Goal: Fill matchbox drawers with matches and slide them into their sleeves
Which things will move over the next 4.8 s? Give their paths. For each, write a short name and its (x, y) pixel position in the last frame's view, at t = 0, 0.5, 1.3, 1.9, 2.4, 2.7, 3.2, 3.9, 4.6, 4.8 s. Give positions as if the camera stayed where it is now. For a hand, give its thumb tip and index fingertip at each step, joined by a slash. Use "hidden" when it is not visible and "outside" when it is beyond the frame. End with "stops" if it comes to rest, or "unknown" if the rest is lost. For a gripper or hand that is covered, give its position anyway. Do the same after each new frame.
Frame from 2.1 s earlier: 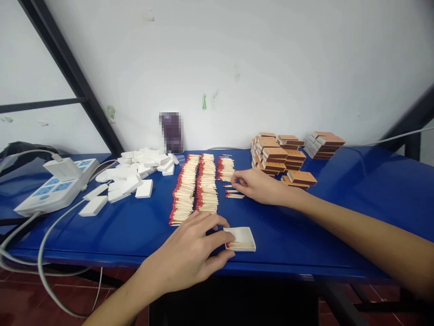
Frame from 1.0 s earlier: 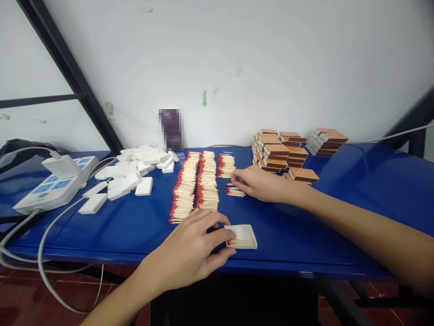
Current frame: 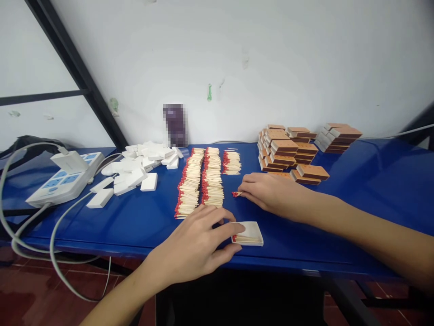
white matchbox drawer: (247, 234) (247, 233) (240, 228) (238, 227) (240, 228) (240, 228) (246, 231) stops
small bunch of red-tipped matches: (240, 194) (242, 190) (239, 229) hidden hidden hidden hidden hidden hidden hidden
red-tipped match: hidden hidden (255, 306) (244, 320) outside outside outside (237, 230) hidden hidden
left hand: (238, 245)/(244, 233) (239, 245)/(246, 231) (232, 238)/(230, 223) (241, 264)/(241, 257) unknown
right hand: (244, 192)/(243, 196) (249, 188)/(249, 192) (243, 224)/(244, 231) (243, 227)/(247, 234) (243, 224)/(243, 231) (244, 227)/(247, 231) (248, 224)/(251, 234) (253, 242)/(248, 232) (245, 199)/(240, 196) (245, 195)/(247, 195)

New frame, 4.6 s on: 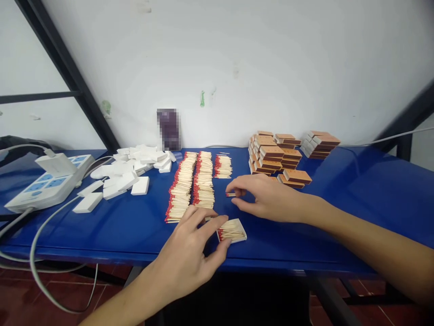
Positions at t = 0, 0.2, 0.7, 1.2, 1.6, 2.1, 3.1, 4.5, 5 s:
white matchbox drawer: (232, 232) (233, 232) (231, 228) (232, 233) (233, 236) (235, 237) (237, 238) (245, 246) (244, 247)
red-tipped match: (233, 195) (235, 195) (236, 200) (232, 220) hidden hidden hidden hidden hidden
left hand: (225, 236)/(233, 221) (228, 244)/(234, 224) (222, 238)/(232, 225) (229, 245)/(227, 228) (230, 249)/(227, 235) (232, 246)/(232, 234) (231, 248)/(231, 238) (238, 260)/(240, 244) (238, 260)/(239, 245)
right hand: (235, 203)/(230, 200) (235, 198)/(237, 199) (238, 200)/(244, 203) (236, 219)/(244, 223) (235, 233)/(244, 236) (234, 226)/(235, 229) (234, 234)/(232, 231) (226, 179)/(225, 184) (226, 181)/(220, 184)

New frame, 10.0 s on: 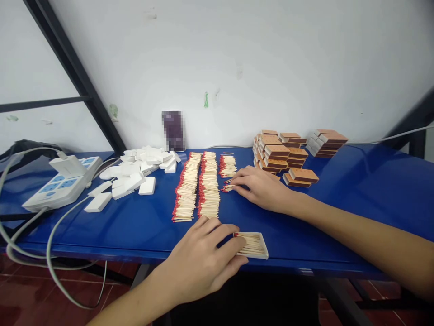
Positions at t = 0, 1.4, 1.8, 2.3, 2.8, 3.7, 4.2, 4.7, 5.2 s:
right hand: (233, 186)/(231, 190) (237, 193)/(238, 198) (235, 193)/(231, 193) (231, 194)/(224, 196) (233, 188)/(231, 190) (243, 192)/(241, 195) (238, 194)/(238, 198) (239, 192)/(238, 197) (238, 190)/(235, 196)

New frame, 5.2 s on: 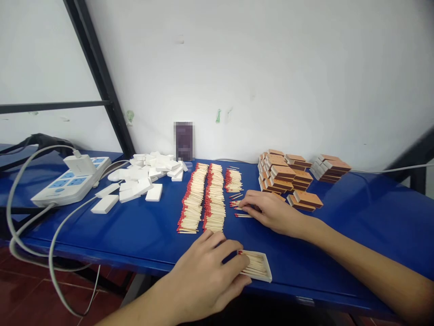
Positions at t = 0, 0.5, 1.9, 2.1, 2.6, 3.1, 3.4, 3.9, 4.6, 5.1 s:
white matchbox drawer: (255, 265) (256, 265) (256, 265) (256, 265) (256, 265) (256, 265) (256, 265) (256, 266) (251, 258) (248, 253)
small bunch of red-tipped matches: (239, 209) (244, 214) stops
left hand: (247, 277)/(248, 267) (248, 277)/(251, 267) (248, 276)/(250, 264) (247, 276)/(250, 264) (248, 278)/(249, 267) (248, 278)/(249, 267) (248, 277)/(249, 266) (247, 277)/(250, 266) (245, 271)/(247, 255) (242, 266)/(245, 247)
right hand: (244, 205)/(240, 211) (246, 203)/(240, 205) (241, 203)/(240, 208) (244, 206)/(244, 210) (241, 201)/(238, 205) (242, 199)/(239, 203) (241, 199)/(237, 201) (242, 200)/(238, 203) (247, 219)/(238, 215) (248, 216)/(239, 216)

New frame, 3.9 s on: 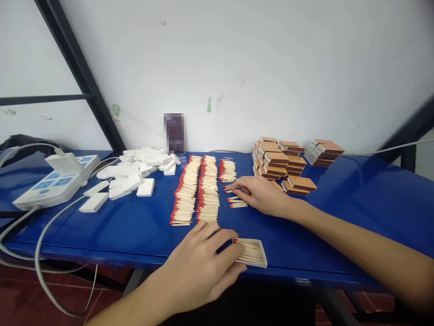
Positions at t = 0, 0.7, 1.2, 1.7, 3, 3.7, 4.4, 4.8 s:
white matchbox drawer: (250, 253) (245, 246) (241, 241) (242, 241) (236, 237) (238, 238) (241, 239) (244, 243)
small bunch of red-tipped matches: (237, 202) (237, 205) (238, 206) (238, 208) (234, 236) (237, 236) hidden hidden
left hand: (241, 264)/(244, 254) (239, 259)/(241, 243) (237, 254)/(238, 235) (237, 254)/(238, 237) (231, 248)/(231, 229) (234, 247)/(235, 236) (235, 250)/(240, 237) (235, 254)/(246, 245)
right hand: (235, 190)/(233, 193) (240, 208)/(232, 205) (242, 205)/(233, 206) (243, 207)/(234, 209) (237, 239)/(232, 241) (242, 234)/(241, 237) (244, 208)/(245, 212) (245, 212)/(251, 216)

